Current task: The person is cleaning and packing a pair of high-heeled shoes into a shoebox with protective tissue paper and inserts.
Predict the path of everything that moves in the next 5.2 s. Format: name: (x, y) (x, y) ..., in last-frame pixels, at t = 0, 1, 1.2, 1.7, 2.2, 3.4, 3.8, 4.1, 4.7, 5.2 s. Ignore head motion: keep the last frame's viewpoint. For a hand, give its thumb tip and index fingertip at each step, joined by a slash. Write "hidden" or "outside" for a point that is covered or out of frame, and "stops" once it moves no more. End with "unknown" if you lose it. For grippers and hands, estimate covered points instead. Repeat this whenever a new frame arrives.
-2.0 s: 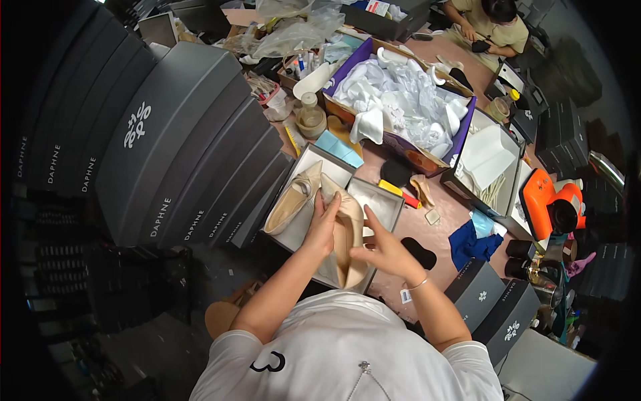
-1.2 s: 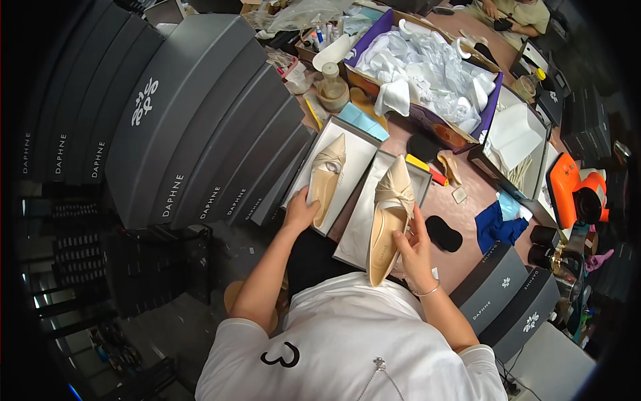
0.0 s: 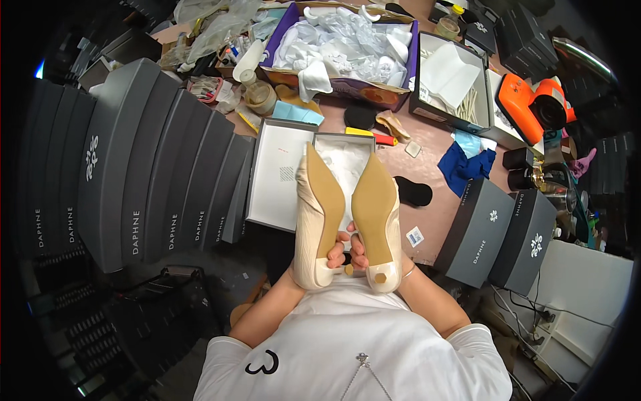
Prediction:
beige high-heeled shoe: (377, 221) (450, 208) (450, 208) (450, 208) (423, 249) hidden hidden hidden hidden hidden
beige high-heeled shoe: (319, 216) (267, 175) (265, 180) (265, 180) (265, 180) (265, 180) (265, 180) (265, 180) (268, 177) (403, 162)
white shoe dust bag: (346, 165) (340, 190) (339, 185) (315, 191) (345, 120) (436, 216) (444, 221) stops
white shoe dust bag: hidden hidden hidden (358, 183) (358, 183) (343, 195) (343, 177) (326, 211) (339, 252) (330, 213)
left hand: (322, 228)/(343, 232) (291, 200)/(281, 187) (315, 205)/(318, 199) (299, 165)/(297, 149) (362, 145)/(359, 135) (348, 170)/(349, 151) (357, 217)/(359, 210) (317, 237)/(300, 210) (323, 249)/(321, 243) (311, 169)/(312, 170)
right hand: (374, 224)/(350, 229) (357, 174)/(357, 160) (345, 179)/(346, 178) (387, 239)/(401, 222) (443, 293)/(429, 264) (415, 252)/(423, 235) (397, 220)/(409, 193) (346, 225)/(347, 218) (259, 231)/(268, 202) (455, 237)/(423, 207)

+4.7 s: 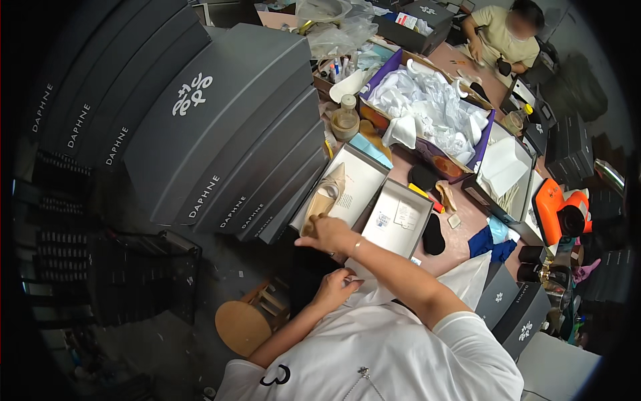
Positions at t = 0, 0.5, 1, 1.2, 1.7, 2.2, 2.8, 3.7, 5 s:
beige high-heeled shoe: (325, 198) (466, 231) (438, 274) (435, 269) hidden hidden hidden hidden hidden
white shoe dust bag: (466, 281) (466, 281) (466, 281) (466, 281) (466, 281) (466, 281) (466, 281) (432, 263) (394, 235)
white shoe dust bag: (369, 288) (382, 252) (430, 213) (430, 223) (422, 226) (334, 180) (377, 244) (399, 255) (399, 255)
left hand: (354, 280)/(352, 275) (380, 209)/(378, 209) (405, 263)/(416, 254) (408, 270)/(423, 261) (411, 303)/(428, 293) (341, 221)/(327, 200) (358, 234)/(364, 221) (403, 270)/(401, 249) (344, 229)/(344, 215)
right hand: (302, 244)/(318, 220) (489, 296)/(468, 270) (450, 285)/(434, 272) (441, 271)/(427, 256) (405, 263)/(408, 242) (371, 284)/(379, 258) (362, 275)/(381, 246) (395, 323)/(387, 312) (392, 244)/(397, 228)

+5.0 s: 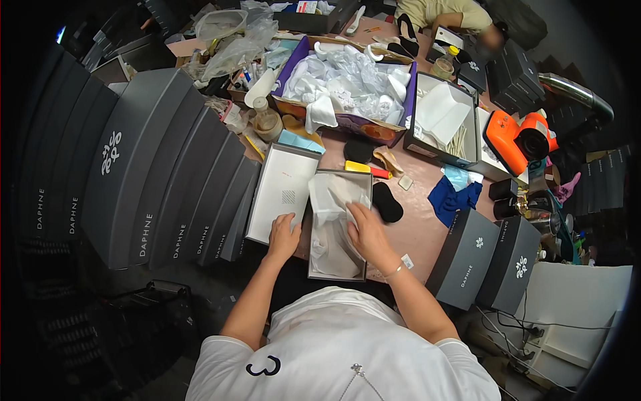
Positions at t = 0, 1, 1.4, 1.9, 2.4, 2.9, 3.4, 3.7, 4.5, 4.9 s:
gray shoebox base: (339, 226) (334, 229) (334, 226) (417, 242) (493, 267) stops
gray shoebox lid: (283, 195) (335, 225) (337, 223) (419, 239) (498, 265) stops
gray shoebox base: (163, 175) (163, 175) (163, 175) (163, 175) (160, 173) (295, 204) (336, 232) (342, 220) (341, 214) (341, 214)
gray shoebox lid: (126, 160) (126, 160) (126, 160) (126, 160) (131, 152) (297, 196) (338, 215) (344, 208) (280, 206) (280, 206)
beige high-heeled shoe: hidden hidden hidden hidden hidden hidden hidden hidden (363, 218) (326, 254)
crumpled paper wad: hidden hidden hidden hidden hidden hidden hidden hidden (365, 218) (338, 247)
crumpled paper wad: hidden hidden hidden hidden hidden hidden hidden hidden (348, 181) (296, 265)
left hand: (298, 224)/(295, 210) (308, 225)/(310, 229) (312, 218)/(304, 225) (377, 258)/(374, 250) (85, 198)/(83, 199) (264, 274)/(235, 229) (309, 229)/(316, 225) (313, 219)/(303, 210) (325, 241)/(329, 232) (317, 208)/(344, 226)
right hand: (345, 225)/(346, 208) (353, 233)/(360, 228) (354, 228)/(359, 226) (438, 267)/(450, 243) (333, 234)/(330, 191) (340, 250)/(324, 223) (370, 238)/(360, 240) (372, 232)/(367, 224) (369, 205)/(366, 191) (326, 240)/(321, 233)

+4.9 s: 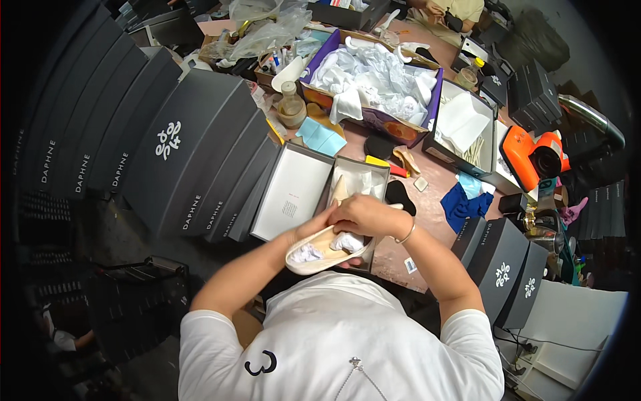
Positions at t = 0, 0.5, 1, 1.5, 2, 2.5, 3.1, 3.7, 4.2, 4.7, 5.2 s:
beige high-heeled shoe: (335, 247) (313, 209) (309, 209) (319, 212) (310, 186) (310, 179) stops
beige high-heeled shoe: (340, 195) (340, 195) (340, 195) (340, 195) (344, 207) (429, 216) (433, 232) stops
crumpled paper wad: (348, 242) (354, 215) (361, 188) (361, 188) (361, 188) (360, 184) (312, 198) (324, 207) (308, 189) hidden hidden
crumpled paper wad: (306, 255) (318, 259) (317, 248) (315, 257) (365, 176) (363, 177) hidden hidden hidden hidden hidden
white shoe dust bag: hidden hidden hidden hidden hidden (347, 234) (335, 229) (340, 227) (378, 207) (403, 261) (411, 254)
white shoe dust bag: hidden hidden hidden hidden hidden hidden (365, 184) (365, 184) (365, 184) (362, 221) (356, 226)
left hand: (334, 198)/(358, 220) (300, 203)/(328, 211) (299, 207)/(306, 205) (305, 208)/(307, 201) (306, 194)/(301, 181) (359, 207)/(362, 182) (319, 205)/(315, 196) (329, 213)/(324, 207) (321, 196)/(316, 187) (355, 229)/(353, 202) (347, 223)/(353, 204)
right hand: (340, 231)/(336, 224) (345, 217)/(348, 191) (324, 230)/(324, 223) (320, 252)/(317, 241) (338, 246)/(346, 241) (421, 243)/(426, 237) (346, 249)/(345, 244) (354, 261)/(353, 258) (425, 172)/(421, 169) (373, 266)/(361, 248) (364, 267)/(361, 265)

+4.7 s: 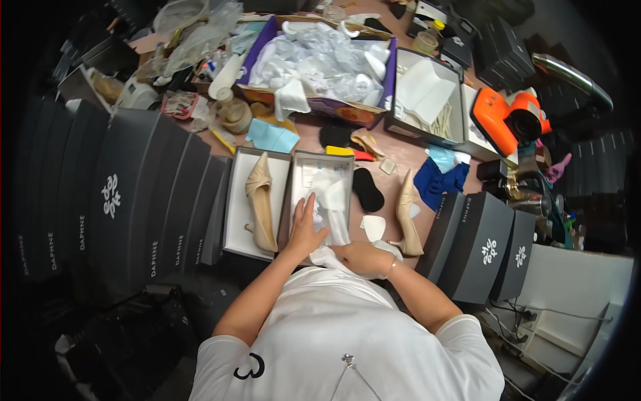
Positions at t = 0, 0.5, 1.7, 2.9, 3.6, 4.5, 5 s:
beige high-heeled shoe: (260, 200) (260, 200) (254, 203) (259, 217) (278, 217) (272, 233) (271, 233)
white toe insert: (374, 228) (374, 228) hidden hidden (305, 206) (272, 232) (264, 223)
white shoe dust bag: (379, 253) (386, 242) (424, 172) (426, 154) (424, 191) stops
left hand: (323, 226)/(315, 198) (315, 219)/(317, 198) (273, 222)/(258, 207) (259, 271)/(249, 265) (269, 213)/(282, 205) (258, 241)/(265, 229) (261, 237)/(263, 232)
right hand: (348, 263)/(333, 246) (340, 263)/(337, 261) (383, 232)/(377, 218) (388, 220)/(386, 206) (318, 202)/(314, 190) (285, 247)/(275, 235) (266, 241)/(267, 237)

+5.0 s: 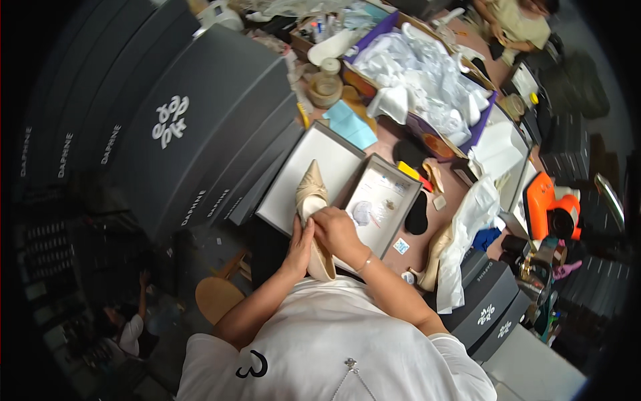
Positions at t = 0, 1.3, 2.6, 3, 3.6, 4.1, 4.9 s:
beige high-heeled shoe: (314, 218) (341, 245) (355, 242) (361, 240) (311, 199) (342, 223) (323, 248)
crumpled paper wad: (363, 212) (347, 180) (392, 210) (368, 227) hidden hidden hidden
white toe insert: (314, 207) (340, 227) (362, 225) (345, 210) (313, 183) (346, 207) (328, 191)
left hand: (307, 219)/(304, 212) (348, 242)/(342, 221) (347, 222)/(371, 227) (363, 230)/(366, 226) (311, 186)/(329, 197) (331, 201)/(355, 210) (322, 229)/(333, 229)
right hand: (312, 227)/(314, 222) (357, 185)/(350, 169) (394, 209)/(392, 197) (367, 234)/(376, 227) (378, 244)/(385, 232) (370, 220)/(372, 212) (327, 231)/(329, 227)

